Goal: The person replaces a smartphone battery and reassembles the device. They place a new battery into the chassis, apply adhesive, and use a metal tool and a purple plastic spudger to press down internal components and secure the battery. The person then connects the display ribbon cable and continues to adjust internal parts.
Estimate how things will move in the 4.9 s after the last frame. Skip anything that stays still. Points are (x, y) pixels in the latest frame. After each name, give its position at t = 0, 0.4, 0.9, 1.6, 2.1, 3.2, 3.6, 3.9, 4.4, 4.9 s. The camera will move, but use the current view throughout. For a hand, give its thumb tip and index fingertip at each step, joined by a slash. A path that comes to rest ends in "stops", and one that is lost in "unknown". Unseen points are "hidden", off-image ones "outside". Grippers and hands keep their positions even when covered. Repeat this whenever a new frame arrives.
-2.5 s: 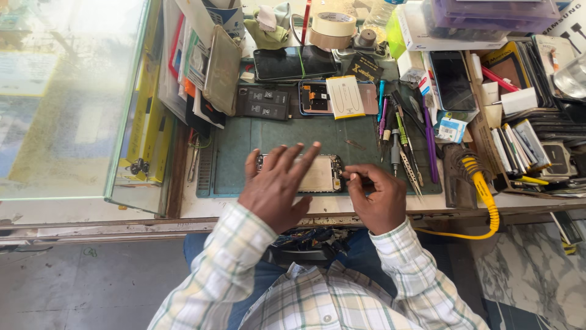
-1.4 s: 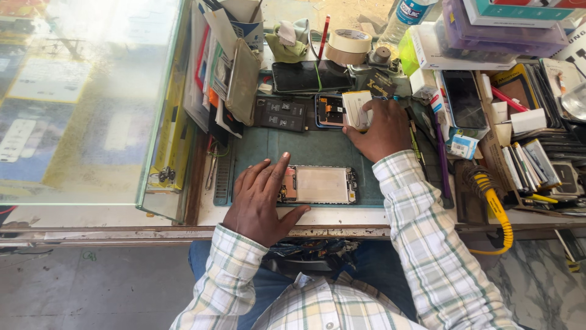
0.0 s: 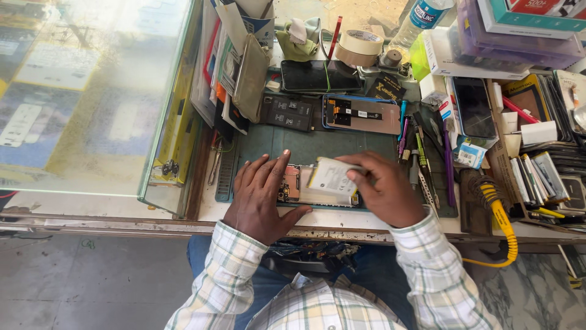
open smartphone chassis: (317, 185) (317, 185) (317, 185) (317, 185) (317, 185) (316, 184) (322, 178) (325, 203) (338, 279) (340, 283)
white battery with yellow edges: (333, 178) (325, 184) (326, 184) (326, 184) (326, 185) (327, 186) (333, 181) (331, 212) (339, 291) (340, 295)
phone motherboard: (289, 183) (289, 183) (289, 183) (289, 183) (289, 183) (291, 182) (295, 173) (303, 173) (338, 239) (343, 244)
left hand: (309, 212)/(283, 150) (309, 213)/(281, 150) (308, 210)/(281, 162) (283, 186)/(273, 150) (279, 186)/(268, 150) (288, 210)/(272, 187) (295, 206)/(275, 176) (285, 207)/(272, 172) (316, 243)/(331, 231) (339, 260)/(340, 234)
right hand: (350, 175)/(341, 162) (336, 178)/(323, 165) (333, 188)/(326, 164) (322, 207)/(321, 169) (324, 213)/(326, 166) (326, 213)/(319, 160) (333, 171)/(323, 158) (346, 202)/(338, 184) (374, 247)/(366, 220) (367, 241)/(363, 226)

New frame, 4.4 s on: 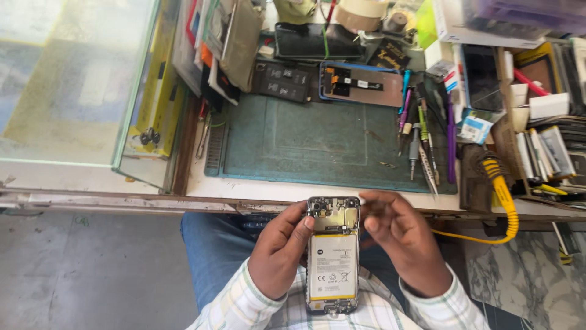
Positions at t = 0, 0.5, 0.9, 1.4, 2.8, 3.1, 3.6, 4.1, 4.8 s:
open smartphone chassis: (332, 255) (335, 258) (337, 261) (336, 259) (332, 255) (327, 253) (326, 256) (320, 253) (315, 251)
white battery with yellow edges: (333, 267) (335, 269) (337, 272) (336, 271) (332, 265) (327, 264) (326, 266) (321, 262) (314, 259)
phone motherboard: (333, 215) (338, 220) (338, 222) (343, 221) (351, 209) (348, 240) (330, 264) (322, 260) (317, 259)
purple plastic brush tool: (451, 138) (451, 138) (451, 138) (451, 138) (451, 138) (451, 138) (451, 138) (451, 138) (442, 125)
left hand: (310, 220)/(326, 209) (333, 235)/(335, 210) (338, 239)/(338, 210) (338, 238)/(334, 207) (333, 238)/(331, 209) (315, 248)/(319, 209) (312, 247)/(320, 220) (305, 243)/(316, 215) (300, 237)/(311, 208)
right hand: (370, 223)/(362, 197) (362, 217)/(358, 201) (357, 222)/(357, 210) (362, 231)/(363, 208) (379, 214)/(377, 203) (377, 240)/(371, 229) (349, 265)/(343, 249) (398, 225)/(401, 207) (439, 149)/(444, 130)

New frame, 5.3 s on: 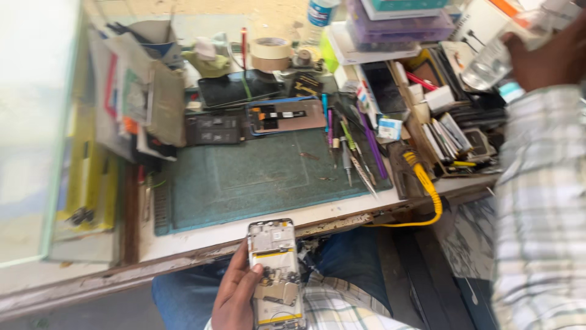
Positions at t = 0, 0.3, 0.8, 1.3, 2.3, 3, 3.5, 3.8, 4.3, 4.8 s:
phone motherboard: (277, 286) (279, 286) (288, 295) (280, 286) (279, 289) (281, 291) (282, 292) (283, 293) (280, 304) (286, 300)
clear spray bottle: (504, 55) (518, 52) (364, 231) (294, 296) (263, 289) (264, 292) (263, 305) (315, 271) (512, 42) (440, 72)
left hand: (259, 270)/(255, 236) (261, 268)/(255, 234) (266, 267)/(259, 218) (261, 259)/(260, 213) (266, 261)/(267, 218) (267, 263)/(268, 218) (269, 264)/(270, 218) (270, 266)/(269, 221) (268, 275)/(267, 233) (271, 273)/(275, 235)
right hand: (507, 48)/(556, 21) (512, 37)/(571, 7) (383, 235)/(419, 135) (349, 281)/(333, 189) (317, 286)/(297, 230) (321, 293)/(301, 230) (327, 299)/(303, 245) (365, 267)/(367, 200) (517, 22)/(530, 10) (433, 115)/(435, 107)

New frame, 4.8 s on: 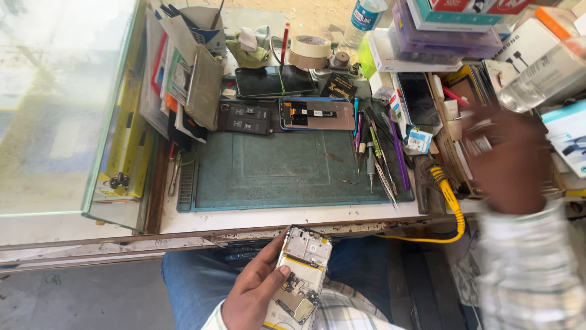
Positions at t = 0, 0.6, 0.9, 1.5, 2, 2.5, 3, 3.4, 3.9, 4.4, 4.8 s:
open smartphone chassis: (298, 282) (301, 290) (301, 290) (300, 293) (301, 293) (304, 297) (309, 304) (309, 300) stops
white battery with yellow edges: (294, 293) (296, 301) (297, 300) (296, 303) (298, 304) (301, 308) (306, 315) (306, 312) stops
phone motherboard: (297, 299) (298, 305) (299, 306) (298, 310) (299, 307) (300, 312) (308, 318) (309, 315) stops
thin metal pry tool: (388, 167) (388, 167) (388, 167) (388, 167) (386, 169) (401, 202) (365, 292) (363, 293) stops
purple plastic brush tool: (400, 151) (395, 147) (396, 146) (393, 152) (388, 155) stops
left hand: (286, 270)/(292, 234) (290, 276)/(295, 238) (290, 275)/(295, 241) (287, 279)/(294, 241) (289, 275)/(296, 240) (291, 282)/(299, 244) (301, 285)/(311, 247) stops
right hand: (466, 139)/(469, 132) (397, 163)/(400, 145) (387, 167)/(388, 157) (392, 160)/(393, 150) (383, 167)/(389, 159) (406, 188)/(406, 189) (341, 281)/(339, 271) (336, 283)/(334, 271) stops

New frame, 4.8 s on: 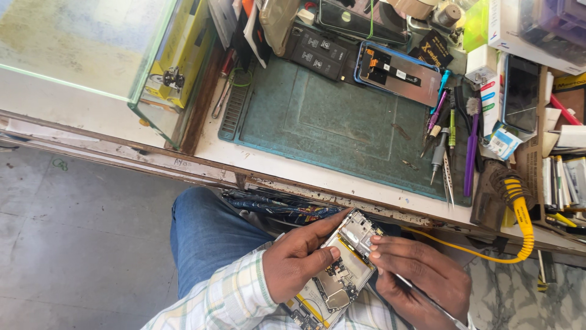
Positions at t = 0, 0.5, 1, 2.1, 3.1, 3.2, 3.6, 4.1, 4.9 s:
thin metal pry tool: (412, 287) (411, 285) (412, 287) (455, 257) (476, 251) (478, 254) (462, 264) (449, 272) (464, 277)
right hand: (379, 264)/(378, 252) (379, 262)/(378, 250) (376, 265)/(377, 253) (427, 251)/(428, 236) (444, 246)/(432, 235) (440, 247)/(427, 235) (414, 253)/(415, 244) (408, 256)/(410, 246) (412, 258)/(412, 250)

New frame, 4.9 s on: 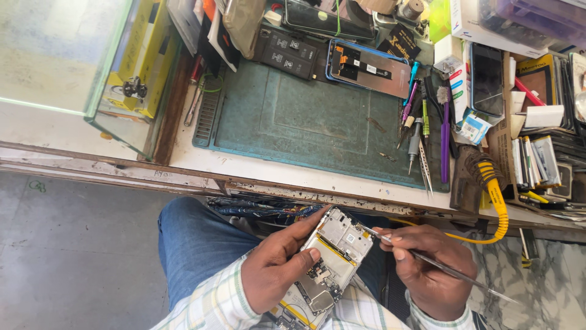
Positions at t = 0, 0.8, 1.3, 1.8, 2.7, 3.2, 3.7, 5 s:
thin metal pry tool: (436, 263) (455, 268) (463, 148) (444, 146) stops
purple plastic brush tool: (445, 135) (445, 135) (445, 135) (455, 112) (367, 212) (368, 212) (368, 213) (362, 223)
right hand: (394, 249)/(395, 240) (407, 248)/(403, 241) (433, 129)/(447, 144) (454, 124)/(468, 104) (374, 219)/(370, 205) (373, 219)/(370, 205) (375, 221)/(371, 207) (370, 224)/(371, 211)

